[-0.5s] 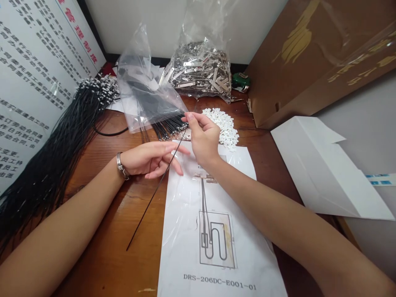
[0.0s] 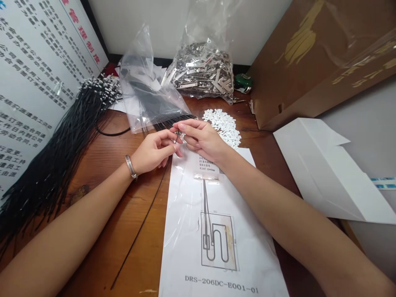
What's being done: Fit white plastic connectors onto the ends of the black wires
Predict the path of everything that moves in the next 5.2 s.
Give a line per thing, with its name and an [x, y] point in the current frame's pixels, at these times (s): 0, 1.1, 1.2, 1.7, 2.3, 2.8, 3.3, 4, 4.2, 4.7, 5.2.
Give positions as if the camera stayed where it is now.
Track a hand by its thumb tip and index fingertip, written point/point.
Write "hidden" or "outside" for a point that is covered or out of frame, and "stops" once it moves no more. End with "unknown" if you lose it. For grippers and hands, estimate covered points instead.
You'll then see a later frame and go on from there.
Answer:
thin black wire: [150, 206] [143, 206] [143, 206] [139, 205] [138, 205] [138, 205] [140, 205] [141, 203] [142, 203] [153, 205] [155, 207]
left hand: [187, 147]/[178, 144] [179, 137]/[173, 141] [179, 136]/[173, 138] [179, 135]/[171, 141] [180, 135]/[173, 140] [179, 132]/[174, 138] [179, 132]/[174, 140] [179, 135]/[172, 143] [179, 135]/[173, 144] [184, 138]/[175, 146] [183, 142]/[180, 155]
right hand: [178, 124]/[175, 125] [180, 124]/[176, 125] [178, 126]/[174, 126] [174, 128]/[175, 129] [174, 127]/[175, 131] [173, 126]/[175, 129] [175, 129]/[173, 128] [178, 123]/[177, 122] [173, 131]/[172, 129] [172, 131]/[176, 133] [174, 126]/[177, 129]

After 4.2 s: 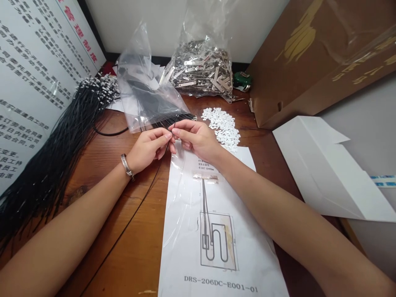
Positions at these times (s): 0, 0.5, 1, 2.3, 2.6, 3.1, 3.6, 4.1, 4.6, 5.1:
thin black wire: [140, 204] [151, 206] [154, 208] [160, 210] [160, 210] [157, 210] [156, 208] stops
left hand: [177, 135]/[171, 144] [182, 138]/[173, 146] [182, 142]/[178, 155] [184, 142]/[178, 150] [184, 136]/[176, 144] [181, 140]/[175, 148] [180, 134]/[173, 143] [179, 131]/[172, 141] [167, 128]/[168, 132] [166, 130]/[170, 134]

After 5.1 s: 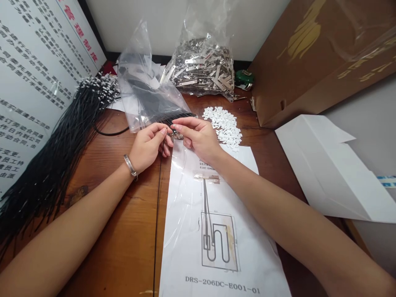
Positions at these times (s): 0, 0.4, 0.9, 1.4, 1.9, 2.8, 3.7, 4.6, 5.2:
left hand: [167, 130]/[171, 134] [171, 130]/[173, 134] [174, 130]/[173, 135] [179, 130]/[173, 138] [176, 129]/[171, 136] [170, 125]/[168, 130] [173, 127]/[170, 133] [175, 130]/[172, 137] [170, 131]/[171, 137]
right hand: [174, 127]/[173, 124] [173, 127]/[173, 124] [172, 125]/[173, 128] [170, 124]/[173, 130] [172, 128]/[171, 129] [171, 130]/[170, 132] [168, 133]/[167, 138] [169, 128]/[172, 129] [172, 130]/[172, 131]

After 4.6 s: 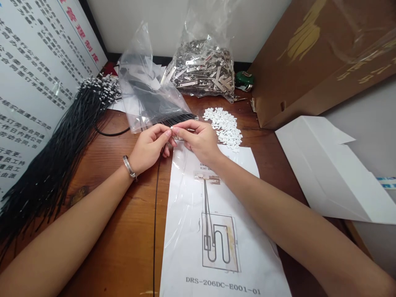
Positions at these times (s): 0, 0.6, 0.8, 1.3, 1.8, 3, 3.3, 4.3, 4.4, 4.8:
thin black wire: [156, 206] [155, 206] [155, 206] [152, 206] [145, 206] [144, 206] [144, 206] [149, 206] stops
right hand: [170, 129]/[173, 130] [173, 130]/[173, 131] [172, 129]/[173, 131] [171, 130]/[172, 133] [171, 133]/[173, 136] [176, 133]/[174, 138] [175, 133]/[175, 138] [174, 132]/[175, 136] stops

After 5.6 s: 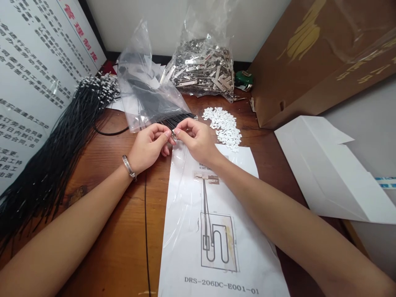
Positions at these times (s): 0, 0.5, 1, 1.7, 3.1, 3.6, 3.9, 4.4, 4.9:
thin black wire: [145, 206] [145, 207] [144, 208] [143, 207] [144, 201] [145, 191] stops
left hand: [176, 132]/[170, 136] [179, 135]/[172, 138] [179, 133]/[172, 141] [181, 136]/[170, 143] [177, 131]/[169, 141] [174, 131]/[169, 143] [176, 132]/[170, 147] [177, 135]/[171, 148] [175, 130]/[171, 145]
right hand: [174, 130]/[177, 135] [175, 133]/[179, 145] [176, 134]/[180, 145] [174, 137]/[178, 149] [173, 133]/[179, 143] [172, 132]/[177, 143] [173, 132]/[178, 143] [173, 130]/[175, 137] [171, 129]/[174, 135]

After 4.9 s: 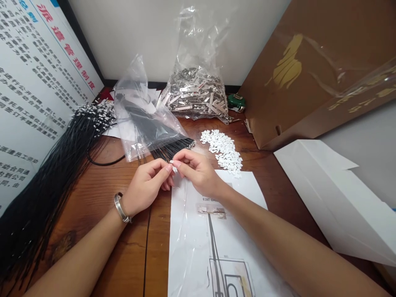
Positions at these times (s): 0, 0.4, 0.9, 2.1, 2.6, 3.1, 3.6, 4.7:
thin black wire: [147, 237] [149, 236] [147, 237] [149, 231] [106, 216] [105, 223] [106, 223] hidden
left hand: [177, 164]/[173, 178] [175, 164]/[172, 176] [177, 169]/[175, 176] [173, 169]/[173, 174] [163, 153]/[163, 167] [173, 162]/[168, 174] [174, 165]/[169, 175] [66, 142]/[93, 128]
right hand: [173, 162]/[175, 167] [172, 161]/[174, 164] [174, 167]/[179, 171] [183, 150]/[186, 157] [176, 157]/[179, 163] [172, 168]/[179, 178] [172, 169]/[179, 178] [189, 141]/[188, 153]

